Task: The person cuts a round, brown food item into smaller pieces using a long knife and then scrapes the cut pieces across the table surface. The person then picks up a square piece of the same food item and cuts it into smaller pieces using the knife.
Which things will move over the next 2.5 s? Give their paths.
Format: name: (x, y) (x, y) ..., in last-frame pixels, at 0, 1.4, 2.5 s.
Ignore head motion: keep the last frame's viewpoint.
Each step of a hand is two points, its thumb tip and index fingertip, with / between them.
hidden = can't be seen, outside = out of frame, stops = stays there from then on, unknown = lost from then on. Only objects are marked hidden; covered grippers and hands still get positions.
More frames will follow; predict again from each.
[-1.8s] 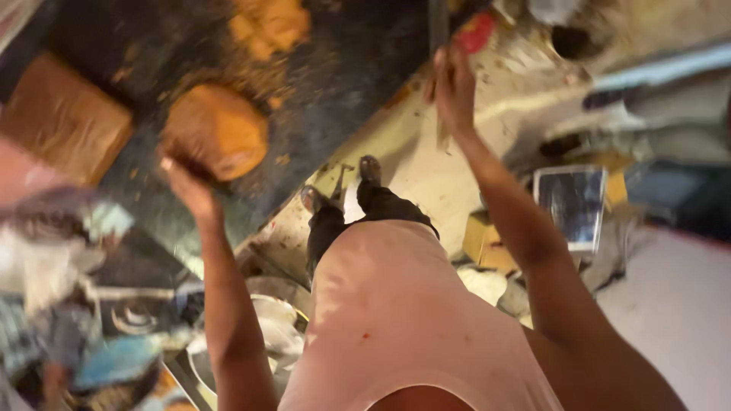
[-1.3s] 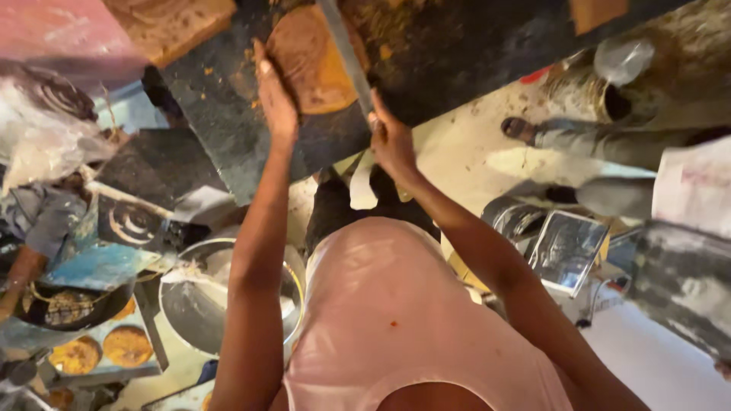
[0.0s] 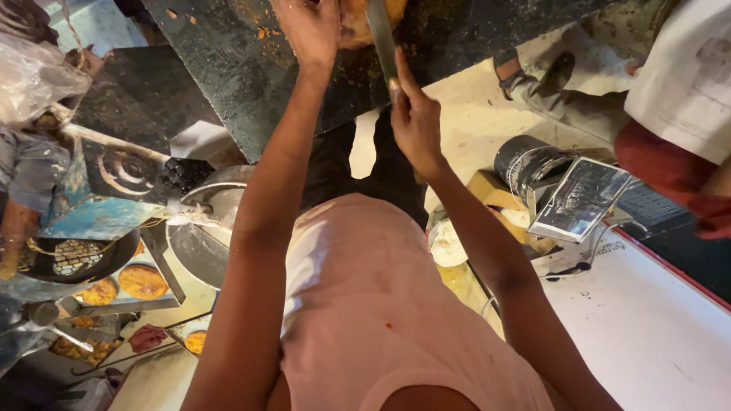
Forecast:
long knife with wooden handle: (386, 51) (395, 40) (407, 38)
right hand: (394, 86)/(402, 50) (401, 80)/(411, 44) (404, 79)/(415, 40)

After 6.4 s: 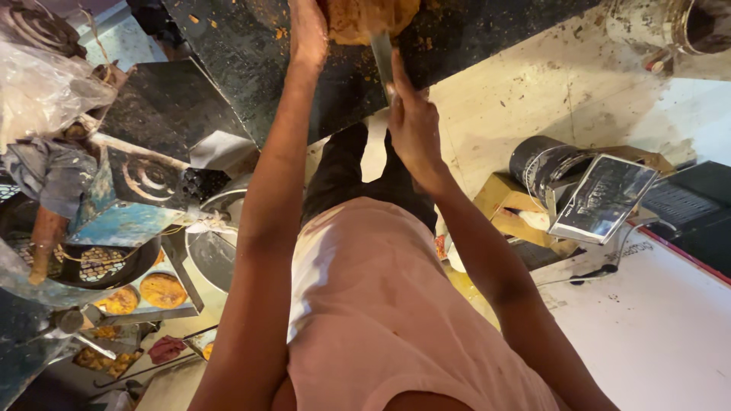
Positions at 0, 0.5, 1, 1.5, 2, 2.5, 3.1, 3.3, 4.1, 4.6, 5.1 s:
long knife with wooden handle: (384, 55) (395, 56) (368, 62) (392, 50) (370, 68) (377, 57) (365, 73) (354, 67) (420, 52) (391, 41) (376, 41)
round orange-brown cake: hidden hidden (368, 9) (368, 4) (369, 3) (368, 5) (373, 3) (375, 3) outside stops
right hand: (393, 93)/(400, 47) (399, 92)/(409, 47) (381, 99)/(382, 52) (407, 103)/(412, 59) (385, 111)/(387, 67) (397, 112)/(399, 71) (383, 120)/(380, 78) (378, 121)/(375, 82) (434, 105)/(437, 71) (406, 87)/(411, 50) (391, 86)/(395, 50)

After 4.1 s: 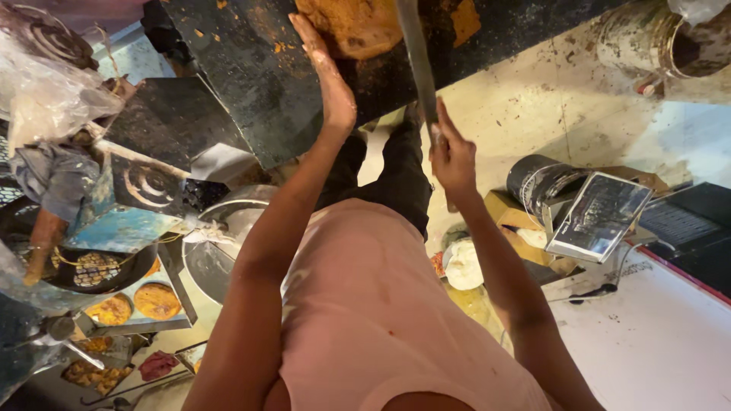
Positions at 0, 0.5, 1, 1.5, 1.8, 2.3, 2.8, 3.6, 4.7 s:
long knife with wooden handle: (421, 74) (395, 63) (380, 63) (356, 69) (350, 61) (404, 44) (353, 67) (391, 56) (419, 12)
round orange-brown cake: (354, 18) (350, 23) (352, 21) (357, 20) (362, 16) (356, 18) (363, 23) (357, 20) outside
left hand: (317, 53)/(293, 16) (326, 51)/(292, 24) (328, 52)/(292, 22) (326, 54)/(291, 25) (320, 60)/(296, 21) (291, 59)/(275, 15) (276, 36)/outside (270, 28)/outside outside
right hand: (434, 124)/(438, 93) (408, 107)/(413, 72) (394, 105)/(398, 72) (375, 100)/(369, 67) (365, 98)/(362, 63) (409, 71)/(414, 34) (373, 115)/(371, 81) (397, 91)/(397, 60) (411, 11)/(406, 5)

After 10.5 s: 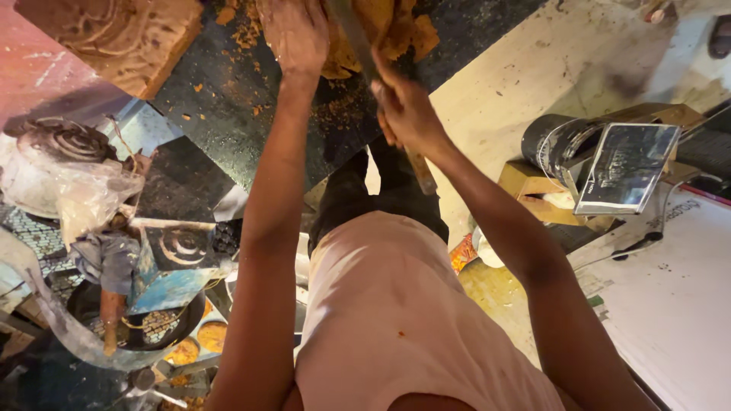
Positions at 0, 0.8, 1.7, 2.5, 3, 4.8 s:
long knife with wooden handle: (368, 63) (460, 185) (460, 185) (460, 185) outside (454, 3)
round orange-brown cake: (343, 29) (320, 88) (327, 140) (323, 124) (368, 98) (368, 98)
left hand: outside (316, 150)/(293, 134) (269, 136)/(276, 115) (271, 120)/(277, 101) (311, 116)/(290, 89) (343, 179)/(304, 181)
right hand: (374, 92)/(375, 49) (322, 41)/(307, 2) (321, 104)/(309, 78) (311, 107)/(299, 68) outside outside

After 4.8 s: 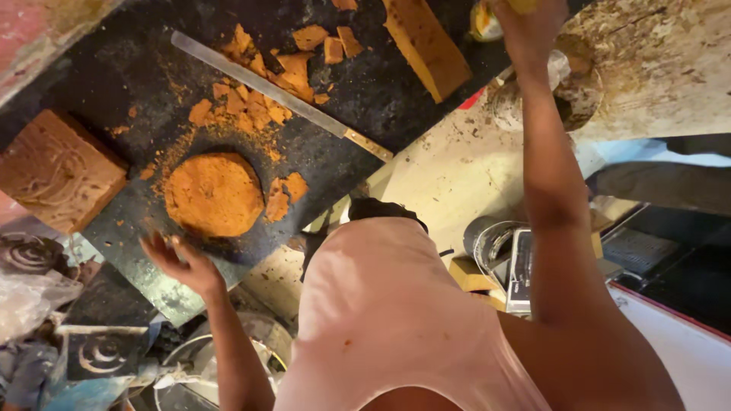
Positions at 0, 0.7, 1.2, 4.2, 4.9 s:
long knife with wooden handle: (286, 98) (286, 98) (286, 98) (286, 98) (328, 135)
round orange-brown cake: (214, 194) (202, 209) (182, 208) hidden hidden
yellow plastic bottle: (503, 14) (502, 63) (502, 63) hidden hidden
left hand: (176, 240)/(141, 240) (137, 204)/(146, 189) (116, 194)/(144, 170) (206, 327)/(173, 289) (186, 342)/(141, 296)
right hand: (500, 10)/outside (255, 245)/(200, 190) (218, 248)/(181, 186) unknown

